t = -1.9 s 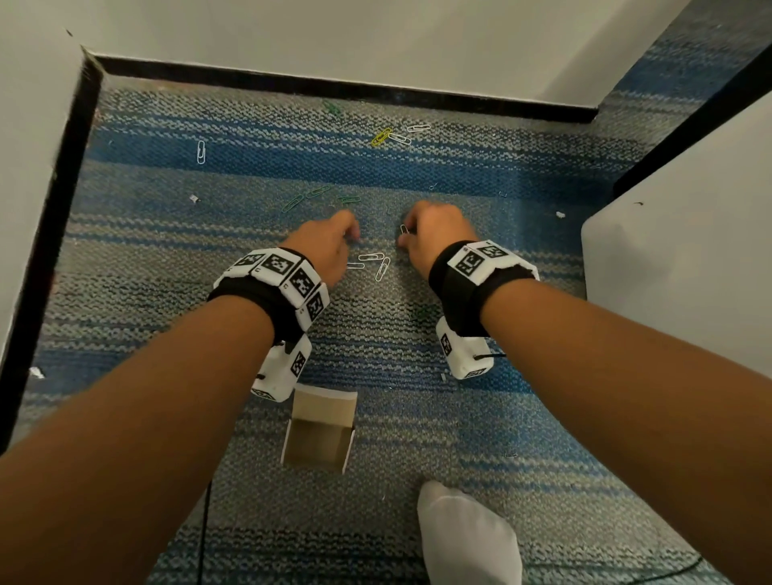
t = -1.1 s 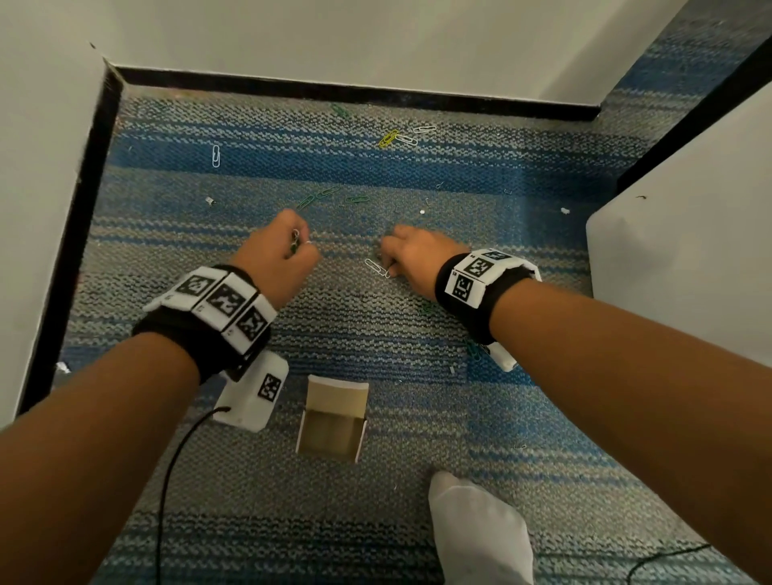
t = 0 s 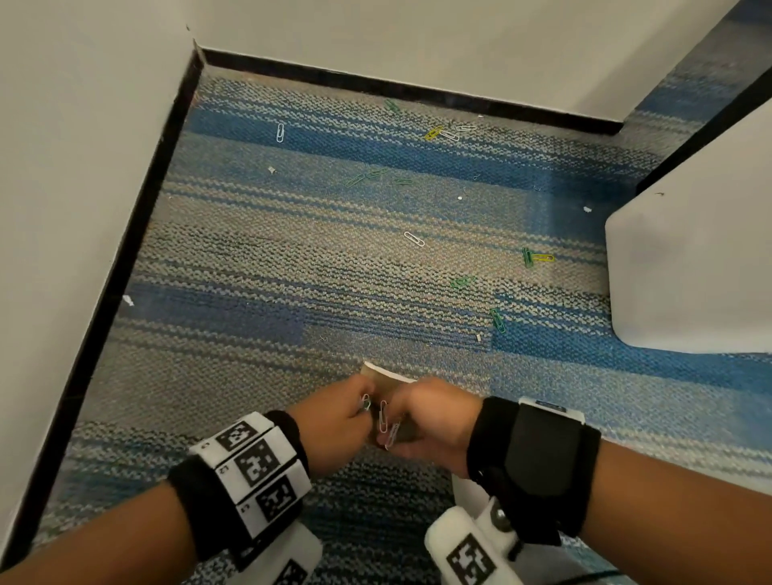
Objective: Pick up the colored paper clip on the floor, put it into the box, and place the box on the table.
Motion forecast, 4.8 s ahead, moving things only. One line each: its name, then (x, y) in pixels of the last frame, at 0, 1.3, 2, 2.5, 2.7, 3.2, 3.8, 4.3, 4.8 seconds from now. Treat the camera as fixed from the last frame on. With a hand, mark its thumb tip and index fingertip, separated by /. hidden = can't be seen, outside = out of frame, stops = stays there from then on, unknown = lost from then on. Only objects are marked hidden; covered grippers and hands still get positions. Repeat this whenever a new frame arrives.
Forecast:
small cardboard box: (388, 392) (364, 280) (359, 252) stops
white paper clip: (414, 239) (414, 239) (414, 239) (414, 239) (404, 230) (374, 206) (328, 168) hidden hidden
green paper clip: (527, 257) (527, 257) (527, 257) (527, 257) (527, 257) (512, 248) (492, 237) hidden hidden
left hand: (376, 407)/(387, 391) (358, 312)/(343, 276) (471, 292)/(476, 268) (450, 240)/(458, 235) (449, 209)/(431, 195) (412, 226)/(412, 230) (318, 148)/(330, 159) (340, 187)/(335, 187) (316, 142)/(313, 139)
right hand: (378, 418)/(368, 413) (392, 293)/(397, 270) (508, 314)/(494, 301) (540, 266)/(539, 251) (541, 257)/(538, 256) (521, 254)/(530, 251) (501, 225)/(491, 219) (399, 187)/(394, 171) (389, 157)/(376, 147)

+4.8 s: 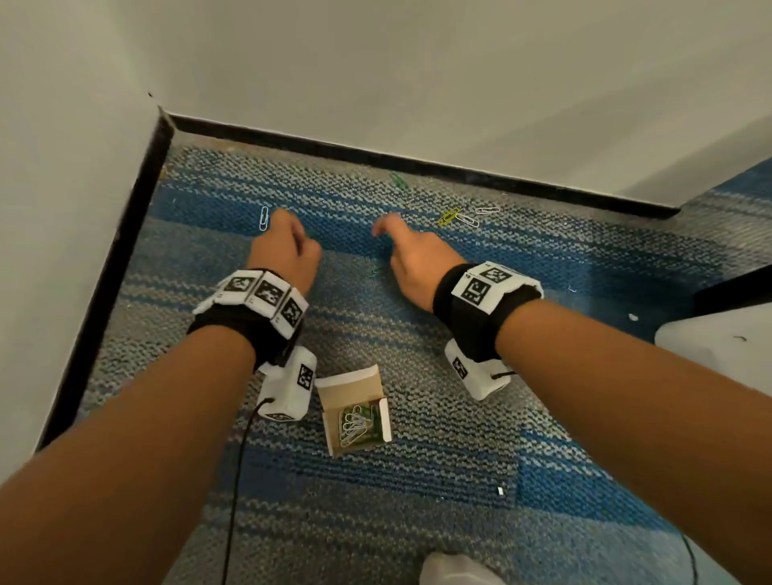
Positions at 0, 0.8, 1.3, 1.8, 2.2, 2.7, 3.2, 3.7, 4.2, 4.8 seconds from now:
left hand: (305, 238)/(301, 234) (269, 216)/(255, 222) (210, 290)/(207, 303) (348, 422)/(360, 423) (384, 424)/(370, 367) (333, 417)/(352, 360) (319, 315)/(327, 312) (410, 210)/(395, 185) (459, 218)/(456, 212) (422, 221)/(440, 223)
right hand: (394, 255)/(379, 238) (405, 181)/(408, 171) (403, 187)/(411, 216) (372, 404)/(359, 409) (383, 355)/(350, 400) (407, 363)/(377, 383) (470, 231)/(456, 232) (466, 216)/(469, 210) (494, 207)/(488, 203) (496, 205)/(487, 200)

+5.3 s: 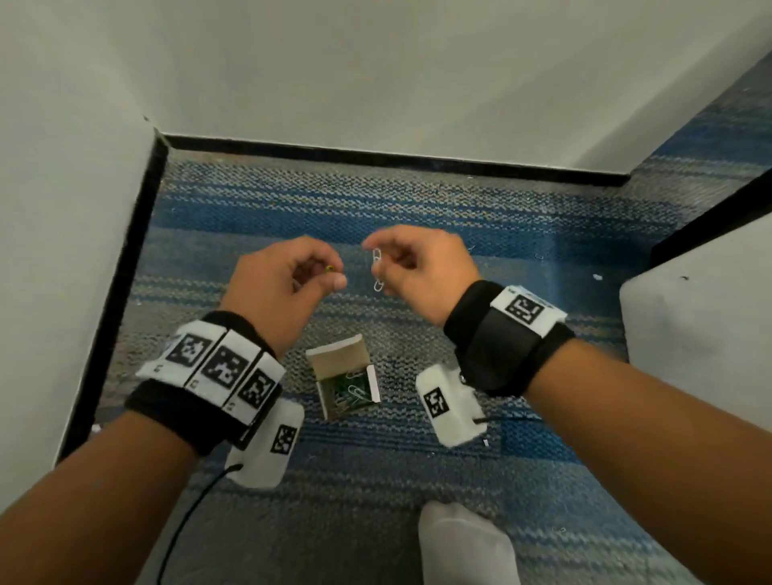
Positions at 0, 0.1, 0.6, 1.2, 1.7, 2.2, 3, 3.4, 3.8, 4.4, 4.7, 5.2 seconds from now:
small cardboard box: (344, 380) (344, 380) (344, 380) (347, 382) (346, 408) (349, 411) (346, 410) (353, 407) (426, 338) hidden hidden hidden
bunch of white paper clips: (378, 269) (348, 305) hidden hidden hidden hidden hidden hidden hidden hidden hidden hidden
left hand: (343, 279)/(344, 271) (348, 326)/(349, 319) (353, 392)/(338, 374) (331, 392)/(313, 354) (329, 404)/(327, 394) (337, 440)/(330, 398) (332, 437)/(335, 386) (347, 433)/(346, 405) (399, 388)/(414, 349) unknown
right hand: (379, 266)/(363, 246) (354, 304)/(338, 288) (345, 377)/(334, 370) (370, 366)/(359, 337) (360, 437)/(354, 398) (363, 428)/(362, 403) (357, 440)/(357, 405) (369, 426)/(362, 393) (462, 367)/(442, 328) unknown

